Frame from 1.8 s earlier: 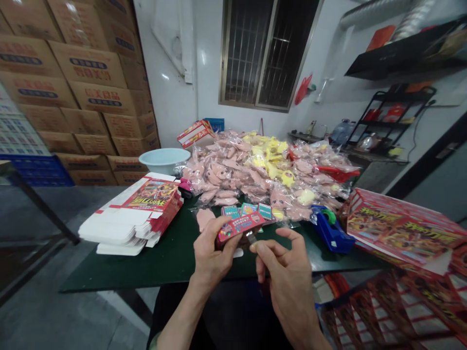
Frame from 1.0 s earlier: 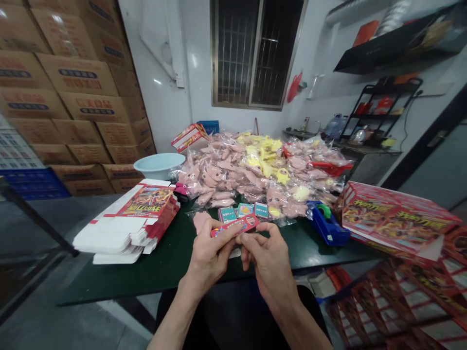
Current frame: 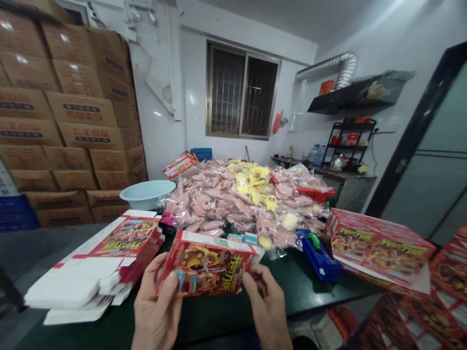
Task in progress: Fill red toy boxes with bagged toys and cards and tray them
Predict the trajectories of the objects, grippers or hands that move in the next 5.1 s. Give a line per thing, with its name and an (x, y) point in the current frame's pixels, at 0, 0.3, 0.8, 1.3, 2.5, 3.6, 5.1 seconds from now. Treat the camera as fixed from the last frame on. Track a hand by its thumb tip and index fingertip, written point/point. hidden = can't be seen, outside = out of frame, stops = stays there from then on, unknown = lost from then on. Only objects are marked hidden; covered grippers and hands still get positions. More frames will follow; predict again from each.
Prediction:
red printed toy box: (208, 268) (220, 261) (212, 268) (206, 274) (209, 303) (195, 297) (177, 298)
bagged yellow plush toy: hidden hidden hidden (263, 199) (207, 261) hidden hidden
left hand: (177, 269)/(169, 256) (190, 283)/(174, 259) unknown
right hand: (244, 273)/(245, 275) (251, 242)/(252, 255) (246, 187)/(249, 186) (264, 192)/(265, 190) (219, 254)/(201, 228) (182, 324)/(184, 308) (232, 251)/(236, 247)

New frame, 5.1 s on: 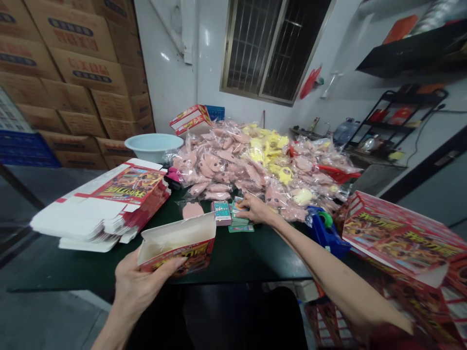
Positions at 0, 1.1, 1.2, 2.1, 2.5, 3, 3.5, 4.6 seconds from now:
red printed toy box: (179, 250) (221, 249) (224, 252) (223, 243) (228, 248) (227, 251) (225, 255) (224, 250)
blue-edged picture card: (241, 209) (280, 219) (246, 227) (220, 237) (220, 237) (220, 237) hidden hidden
left hand: (182, 256)/(172, 248) (221, 254)/(217, 239) (225, 256)/(221, 240) (215, 251)/(200, 231) (207, 243)/(222, 230) (201, 238)/(212, 219) (202, 236)/(205, 239) (216, 254)/(211, 244)
right hand: (236, 215)/(240, 212) (297, 206)/(303, 198) (273, 221)/(275, 213) (244, 238)/(251, 222) (250, 244)/(247, 233) (257, 238)/(257, 223) (253, 257)/(246, 243) (244, 255)/(240, 243)

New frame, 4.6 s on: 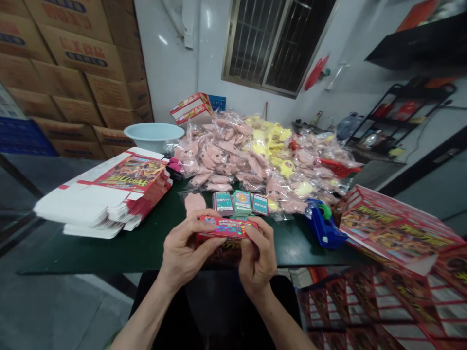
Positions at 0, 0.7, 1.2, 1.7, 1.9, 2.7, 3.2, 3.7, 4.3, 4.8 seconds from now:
red printed toy box: (227, 236) (230, 233) (228, 233) (230, 233) (230, 236) (231, 233) (238, 236) (237, 234) (232, 235) (230, 236)
strip of clear tape: hidden hidden hidden hidden hidden (237, 238) (233, 246) (240, 243) (238, 231) (245, 242)
left hand: (218, 240)/(215, 231) (225, 233)/(219, 217) (224, 230)/(217, 213) (223, 231)/(218, 219) (223, 234)/(218, 224) (224, 239)/(235, 226) (223, 228)/(234, 219) (226, 238)/(234, 222) (226, 240)/(227, 223) (224, 233)/(222, 215)
right hand: (246, 242)/(243, 230) (337, 216)/(337, 218) (343, 226)/(341, 225) (328, 246)/(328, 257) (295, 255)/(291, 261) (235, 232)/(256, 221) (238, 247)/(256, 232) (252, 238)/(268, 237) (240, 223)/(257, 231) (254, 240)/(271, 242)

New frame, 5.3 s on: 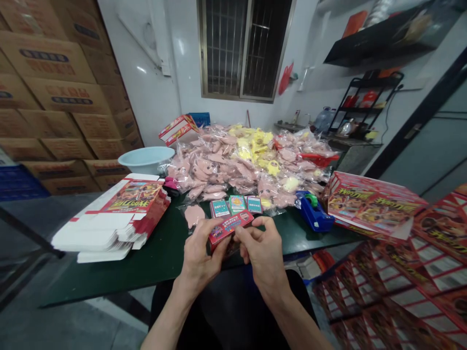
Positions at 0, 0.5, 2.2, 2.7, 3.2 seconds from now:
red printed toy box: (231, 231) (235, 228) (376, 197) (369, 193) hidden
left hand: (225, 236)/(223, 222) (227, 239)/(240, 219) unknown
right hand: (238, 225)/(255, 225) (237, 225)/(252, 224) (396, 192)/(389, 183) (363, 197)/(356, 181) (296, 189)/(292, 181)

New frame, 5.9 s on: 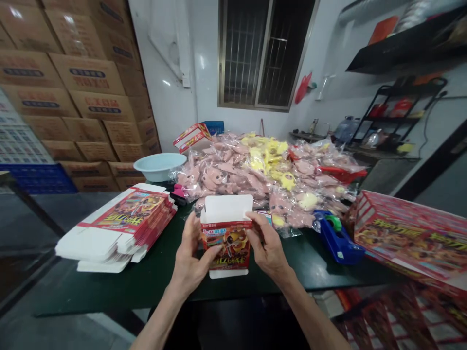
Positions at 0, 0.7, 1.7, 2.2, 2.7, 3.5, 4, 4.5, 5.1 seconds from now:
red printed toy box: (227, 239) (234, 241) (237, 247) (236, 250) (243, 243) (243, 243) (246, 242) (242, 242) (239, 241)
left hand: (217, 243)/(196, 213) (212, 229)/(220, 225) (220, 238)/(228, 232) (220, 242)/(232, 239) (231, 250)/(237, 237) (229, 241)/(231, 230) (229, 244)/(235, 235) unknown
right hand: (250, 232)/(246, 216) (260, 226)/(253, 227) (259, 233)/(255, 230) (260, 240)/(256, 237) (259, 241)/(257, 228) (265, 243)/(276, 214) (246, 242)/(260, 214) (368, 239)/(365, 242) (356, 228)/(355, 229)

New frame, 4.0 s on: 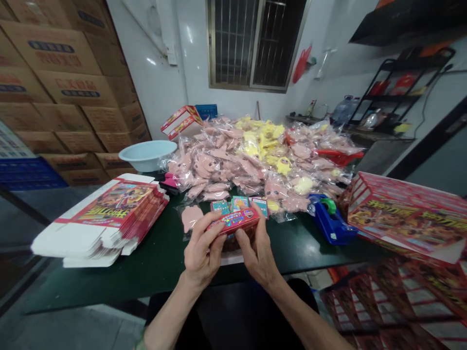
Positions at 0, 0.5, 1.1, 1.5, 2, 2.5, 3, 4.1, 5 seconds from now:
red printed toy box: (237, 231) (234, 231) (230, 230) (230, 231) (229, 234) (230, 239) (229, 240) (236, 236) (228, 237)
strip of clear tape: hidden hidden hidden (345, 238) (305, 237) (234, 234) (241, 236) (235, 242) hidden
right hand: (238, 231)/(253, 202) (360, 221)/(357, 224) (349, 210)/(347, 211) (345, 229)/(343, 229) (286, 256)/(286, 269) (235, 237)/(238, 255) (244, 237)/(245, 251) (231, 246)/(241, 266) (233, 251)/(225, 251)

